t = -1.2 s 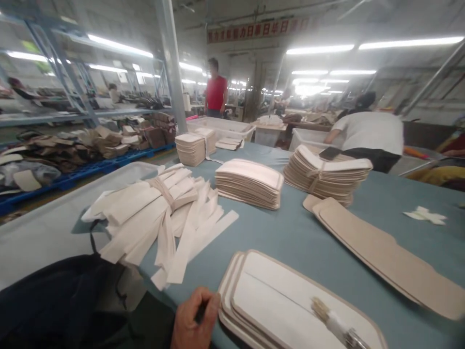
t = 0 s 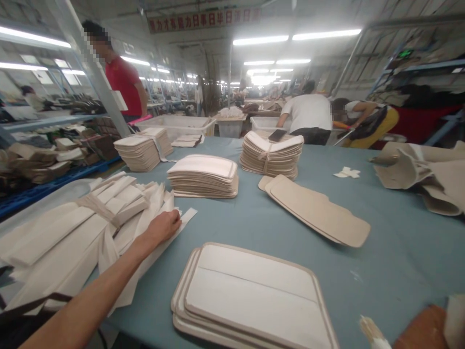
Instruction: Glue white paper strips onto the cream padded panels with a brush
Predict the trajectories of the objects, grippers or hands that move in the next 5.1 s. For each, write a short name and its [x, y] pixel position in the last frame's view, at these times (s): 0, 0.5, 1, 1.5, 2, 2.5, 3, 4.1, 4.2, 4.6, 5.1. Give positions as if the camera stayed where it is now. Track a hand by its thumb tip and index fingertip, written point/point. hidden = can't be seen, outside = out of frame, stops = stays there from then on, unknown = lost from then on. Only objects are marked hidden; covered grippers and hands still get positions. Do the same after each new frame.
yellow-handled glue brush: hidden hidden hidden [215, 231] [330, 287] [375, 343] hidden [222, 258] [222, 259] [222, 257] [222, 255]
white paper strip: [154, 254] [151, 260] [149, 269] [157, 290] [232, 285] [251, 309] [244, 298] [220, 289] [219, 290] [222, 287] [226, 284]
left hand: [184, 224]/[180, 219] [183, 220]/[179, 218] [169, 229]/[167, 236] [182, 249]/[188, 230] [177, 300]/[171, 309] [193, 282]/[186, 298] [199, 280]/[194, 301] [179, 302]/[185, 294] [179, 302]/[185, 295] [180, 301]/[189, 291] [182, 303]/[192, 292]

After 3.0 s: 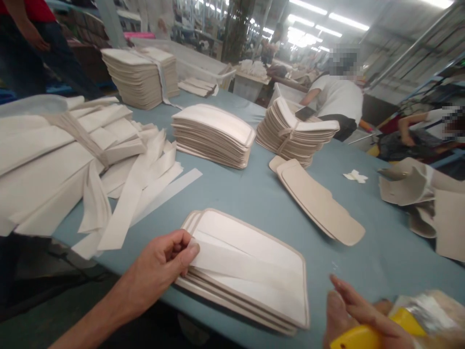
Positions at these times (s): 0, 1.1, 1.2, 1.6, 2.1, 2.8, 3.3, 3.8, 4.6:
white paper strip: [246, 270] [219, 256] [218, 257] [221, 255] [225, 253] [228, 254] [227, 255] [242, 250] [240, 255]
left hand: [201, 245]/[189, 262] [172, 259]/[180, 254] [172, 259]/[180, 254] [173, 258]/[185, 251] [175, 260]/[187, 253] [176, 259]/[187, 253] [176, 263]/[185, 257] [180, 242]/[200, 239] [186, 243]/[201, 244]

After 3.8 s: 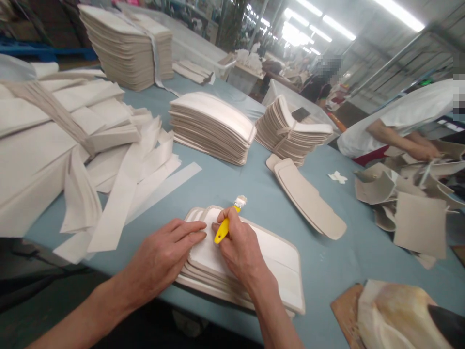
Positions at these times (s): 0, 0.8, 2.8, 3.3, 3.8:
yellow-handled glue brush: [230, 219] [232, 222] [309, 255] [311, 256] [341, 265]
white paper strip: [251, 248] [248, 252] [238, 241] [243, 245] [246, 247]
right hand: [220, 230]/[218, 224] [227, 230]/[221, 228] [290, 251]/[294, 258] [301, 257]/[297, 257] [322, 261]/[317, 265]

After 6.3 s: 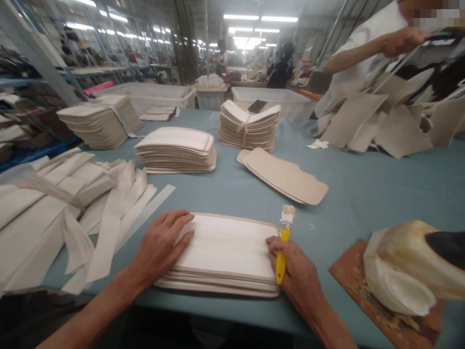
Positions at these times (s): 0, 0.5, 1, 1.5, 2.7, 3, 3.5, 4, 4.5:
yellow-handled glue brush: [284, 243] [283, 241] [284, 242] [300, 247] [305, 251] [310, 251] [313, 252] [304, 251] [296, 255]
white paper strip: [227, 242] [227, 242] [227, 242] [227, 242] [227, 242] [227, 242] [227, 242] [230, 246] [214, 248]
cream padded panel: [225, 244] [225, 244] [225, 244] [225, 244] [225, 244] [225, 244] [225, 244] [230, 249] [214, 250]
left hand: [189, 230]/[193, 220] [224, 219]/[222, 199] [222, 202]/[219, 183] [250, 223]/[246, 203] [264, 298]/[273, 250] [287, 307]/[287, 252] [298, 313]/[299, 250] [169, 281]/[165, 275] [163, 276]/[173, 281]
right hand: [276, 252]/[270, 253] [275, 252]/[270, 253] [277, 251]/[270, 251] [287, 253]/[281, 248] [294, 253]/[290, 246] [294, 254]/[291, 246] [293, 255]/[295, 248] [286, 249]/[289, 245] [275, 259]/[281, 257]

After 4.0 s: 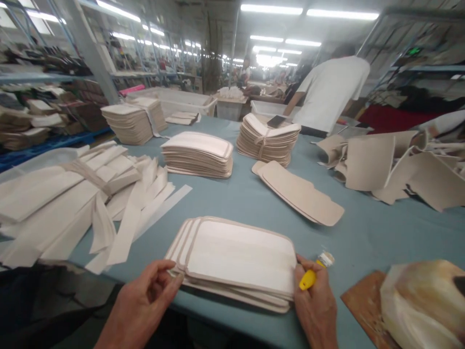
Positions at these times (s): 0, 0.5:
white paper strip: [242, 252] [224, 250]
cream padded panel: [241, 255] [227, 253]
left hand: [184, 275]/[177, 269] [182, 269]/[186, 277]
right hand: [297, 265]/[300, 262] [286, 273]/[291, 273]

